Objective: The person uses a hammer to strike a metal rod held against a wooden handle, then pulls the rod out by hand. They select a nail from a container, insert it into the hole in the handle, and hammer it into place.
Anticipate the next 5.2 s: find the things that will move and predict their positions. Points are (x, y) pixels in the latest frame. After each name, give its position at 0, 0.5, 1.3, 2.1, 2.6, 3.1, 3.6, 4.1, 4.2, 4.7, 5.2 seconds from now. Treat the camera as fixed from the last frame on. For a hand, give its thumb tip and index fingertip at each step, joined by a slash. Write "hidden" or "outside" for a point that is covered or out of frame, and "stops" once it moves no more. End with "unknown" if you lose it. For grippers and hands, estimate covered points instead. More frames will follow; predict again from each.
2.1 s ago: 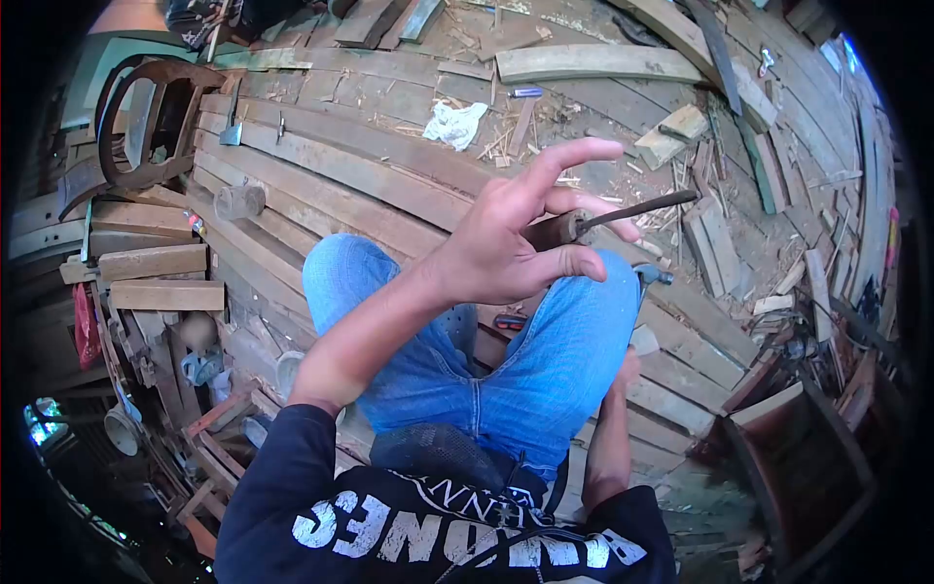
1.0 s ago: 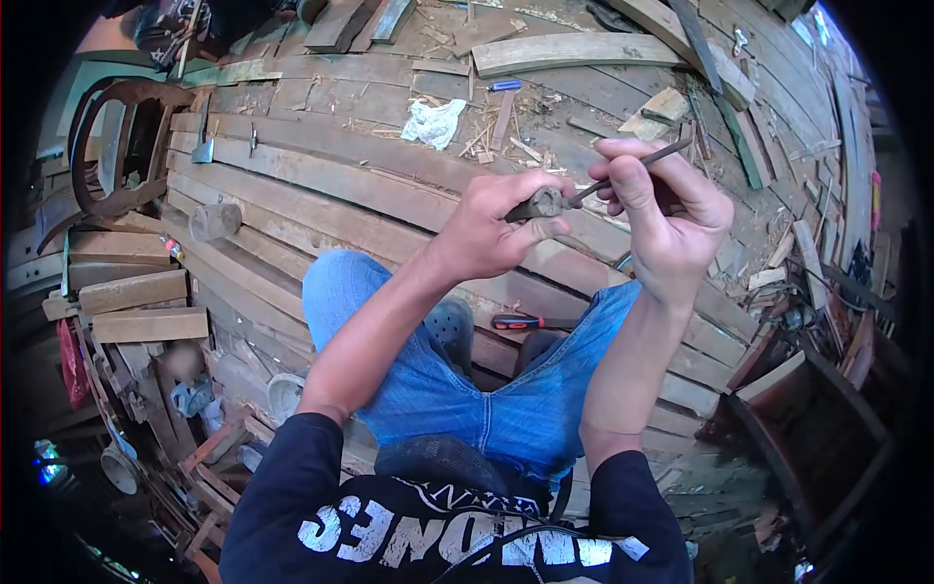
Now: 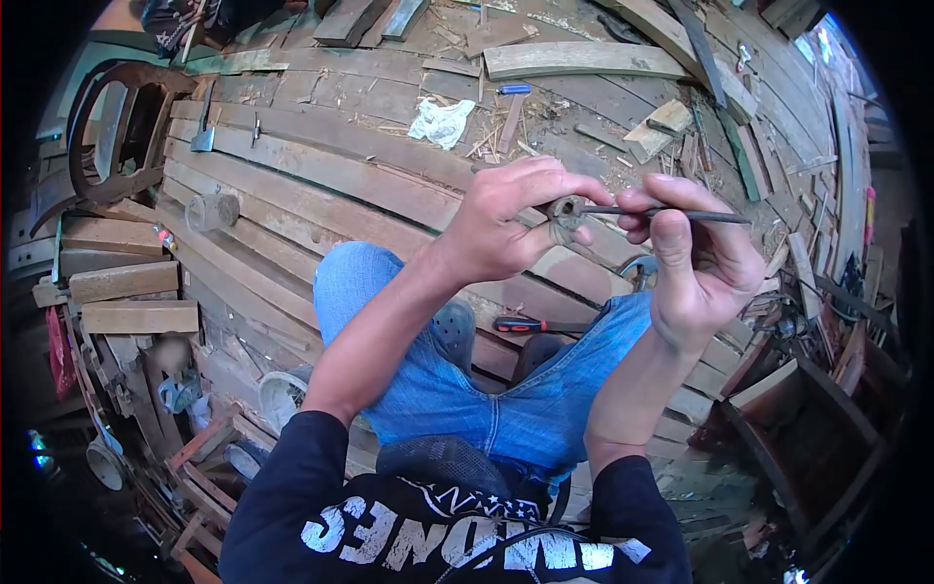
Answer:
wooden tool handle: (560, 210) (548, 208) (456, 215) (452, 220) (461, 211) (480, 205) (526, 219) (523, 236) (523, 233) (496, 222) (455, 195)
thin dark metal rod: (664, 213) (628, 208) (588, 232) (566, 250) (567, 238) (569, 224) (605, 210) (566, 247) (563, 251) (542, 251) (550, 138)
left hand: (590, 237)/(601, 194) (571, 222)/(583, 179) (528, 254)/(554, 213) (535, 257)/(527, 242) (542, 250)/(536, 244) (560, 231)/(551, 221) (577, 238)/(571, 231) (579, 259)/(566, 251) (574, 257)/(567, 250) (576, 266)/(577, 243) (515, 206)/(513, 193)
right hand: (657, 204)/(660, 172) (603, 201)/(609, 187) (575, 234)/(578, 218) (591, 266)/(579, 246) (566, 265)/(570, 276) (585, 227)/(609, 205) (557, 252)/(592, 167) (667, 235)/(646, 300) (667, 242)/(648, 302) (698, 254)/(620, 265) (672, 173)/(624, 91)

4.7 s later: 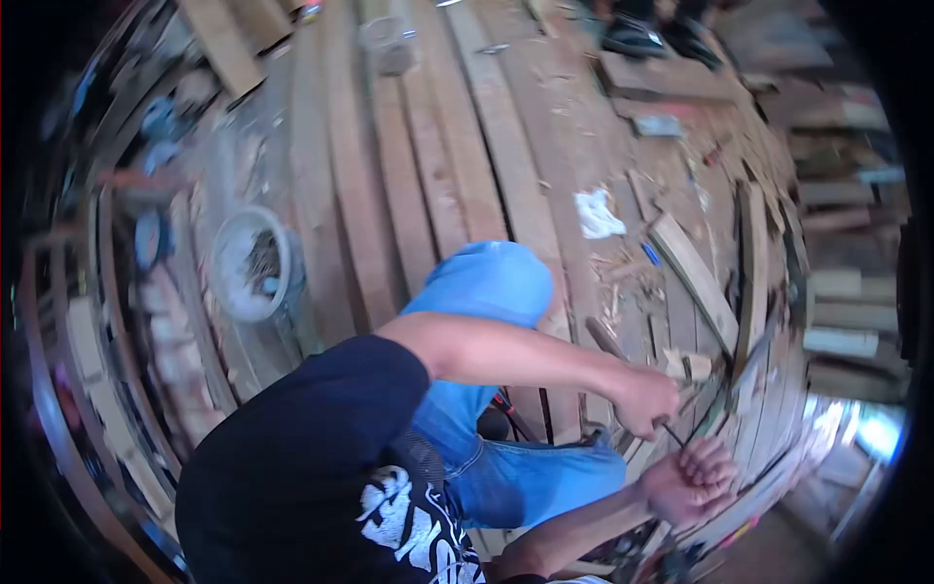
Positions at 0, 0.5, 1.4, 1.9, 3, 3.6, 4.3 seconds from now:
wooden tool handle: (625, 368) (629, 333) (657, 332) (668, 352) (462, 228) (370, 181) hidden
thin dark metal rod: (677, 439) (717, 392) (714, 359) (724, 397) hidden hidden (540, 249)
left hand: (645, 439)/(650, 425) (664, 390)/(661, 376) (679, 371)/(678, 364) (679, 379)/(667, 365) (433, 177)/(397, 225) (361, 141)/(330, 191) (382, 35)/(377, 56)
right hand: (733, 496)/(707, 479) (744, 463)/(755, 411) (725, 390)/(761, 368) (793, 417)/(756, 396) (581, 288)/(593, 284) (500, 291)/(499, 280) (536, 266)/(546, 267)

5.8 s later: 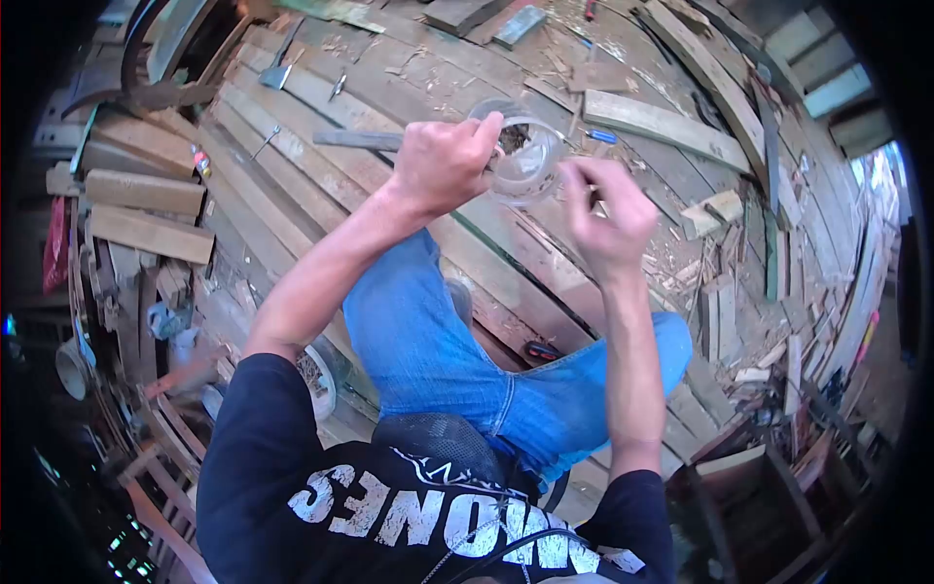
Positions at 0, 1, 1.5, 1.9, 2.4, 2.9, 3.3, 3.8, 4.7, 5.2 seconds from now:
wooden tool handle: (391, 142) (496, 246) (502, 236) (511, 240) (507, 240) (502, 238) (496, 232) (489, 220) (495, 222) (495, 216)
clear plastic container of nails: (517, 150) (589, 272) (589, 260) (589, 253) (595, 257) (583, 251) (582, 238) (576, 231) (580, 242) (578, 240)
left hand: (488, 149)/(496, 124) (568, 258)/(570, 239) (575, 248)/(579, 229) (572, 245)/(575, 227) (575, 246)/(576, 228) (569, 243)/(573, 223) (565, 231)/(567, 210) (555, 219)/(554, 200) (567, 228)/(570, 210) (566, 228)/(572, 209)
right hand: (586, 164)/(589, 160) (551, 263)/(550, 254) (560, 253)/(562, 252) (560, 248)/(557, 240) (577, 254)/(576, 249) (564, 248)/(560, 244) (558, 236)/(556, 231) (560, 243)/(558, 234) (601, 271)/(602, 257) (594, 263)/(592, 252)

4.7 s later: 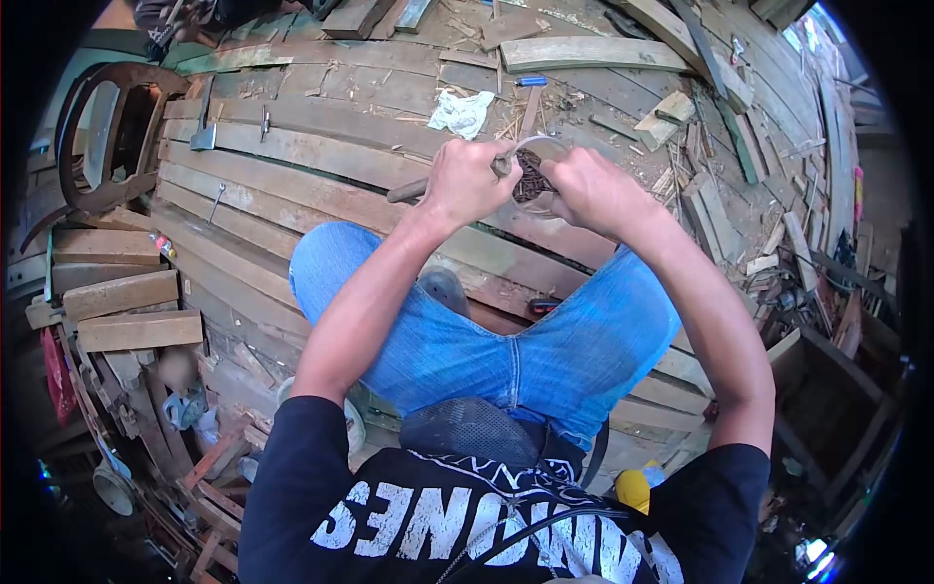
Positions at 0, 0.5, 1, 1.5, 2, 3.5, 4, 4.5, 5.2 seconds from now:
clear plastic container of nails: (537, 175) (535, 176) (540, 176) (546, 174) (542, 167) (545, 199) (543, 192) (528, 185) (536, 170)
left hand: (515, 162)/(513, 145) (515, 164)/(515, 145) (517, 166)/(513, 148) (515, 164)/(512, 146) (509, 159)/(505, 142) (525, 191)/(515, 179) (528, 190)/(521, 178) (515, 175)/(509, 170) (513, 157)/(515, 140)
right hand: (566, 193)/(562, 180) (558, 189)/(552, 179) (530, 178)/(533, 180) (517, 172)/(522, 172) (515, 173)/(520, 172) (544, 216)/(542, 209) (566, 213)/(573, 195) (526, 197)/(527, 188) (548, 182)/(542, 173)

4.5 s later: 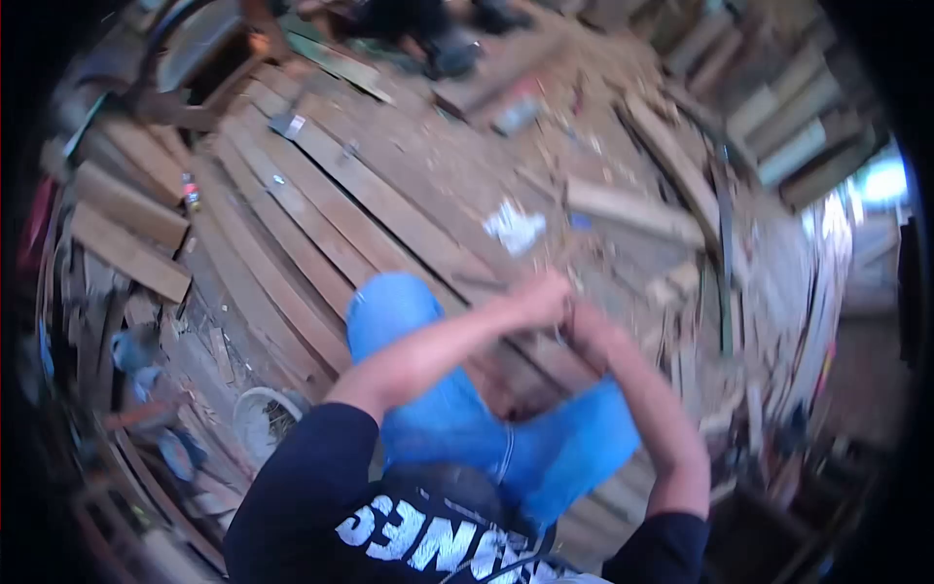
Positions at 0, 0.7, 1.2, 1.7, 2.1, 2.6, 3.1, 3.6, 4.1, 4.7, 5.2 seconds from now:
wooden tool handle: (501, 286) (507, 281) (470, 268) (404, 278) (401, 277) (387, 272) (534, 286) (550, 334) (557, 341) (578, 346) (563, 348)
thin dark metal rod: hidden hidden hidden hidden hidden hidden (607, 266) (579, 327) (588, 341) (625, 347) (598, 355)
clear plastic container of nails: (560, 318) (571, 309) (549, 291) (479, 262) (466, 264) (458, 268) stops
small nail: hidden hidden (599, 301) hidden hidden hidden hidden hidden hidden (608, 361) (585, 353)
left hand: (561, 311)/(556, 304) (566, 297)/(570, 284) (534, 278)/(536, 265) (462, 257)/(452, 244) (446, 257)/(437, 248) (442, 243)/(430, 237) (564, 290)/(557, 293) (564, 340)/(568, 332) (573, 344)/(576, 346) (590, 355)/(587, 353) (564, 356)/(573, 355)
right hand: (554, 326)/(554, 318) (580, 323)/(578, 315) (602, 306)/(600, 300) (541, 321)/(541, 317) (541, 321)/(542, 315) (531, 322)/(532, 320) (589, 281)/(594, 279) (574, 339)/(579, 335) (594, 356)/(599, 349) (618, 361)/(620, 354) (591, 356)/(594, 347)

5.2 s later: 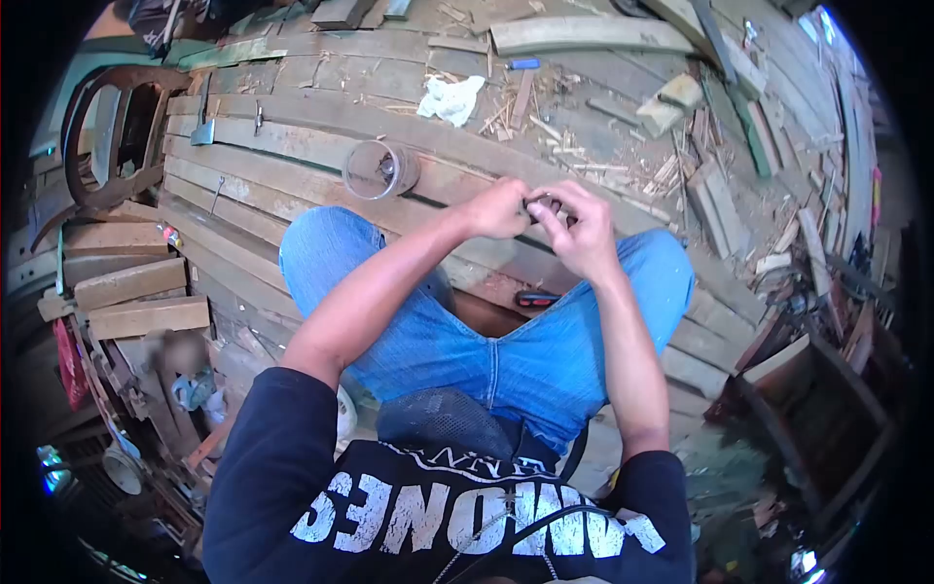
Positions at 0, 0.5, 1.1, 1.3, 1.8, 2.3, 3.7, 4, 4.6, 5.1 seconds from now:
wooden tool handle: (520, 210) (530, 210) (527, 201) (524, 194) (503, 191) (495, 186) (489, 205) stops
small nail: (528, 209) hidden hidden hidden (519, 192) (514, 190) (509, 195) (504, 190) hidden hidden
left hand: (523, 220)/(538, 215) (532, 221)/(535, 211) (532, 206)/(542, 194) (522, 193)/(528, 185) (510, 187)/(516, 180) (499, 188)/(507, 182) (502, 190)/(505, 182) (495, 188)/(500, 181) stops
right hand: (539, 211)/(539, 197) (538, 205)/(532, 196) (532, 206)/(530, 191) (525, 203)/(523, 188) (519, 203)/(516, 189) (552, 172)/(555, 164) (539, 184)/(546, 176) (531, 180)/(539, 178) (533, 179)/(541, 176) (531, 178)/(535, 170)

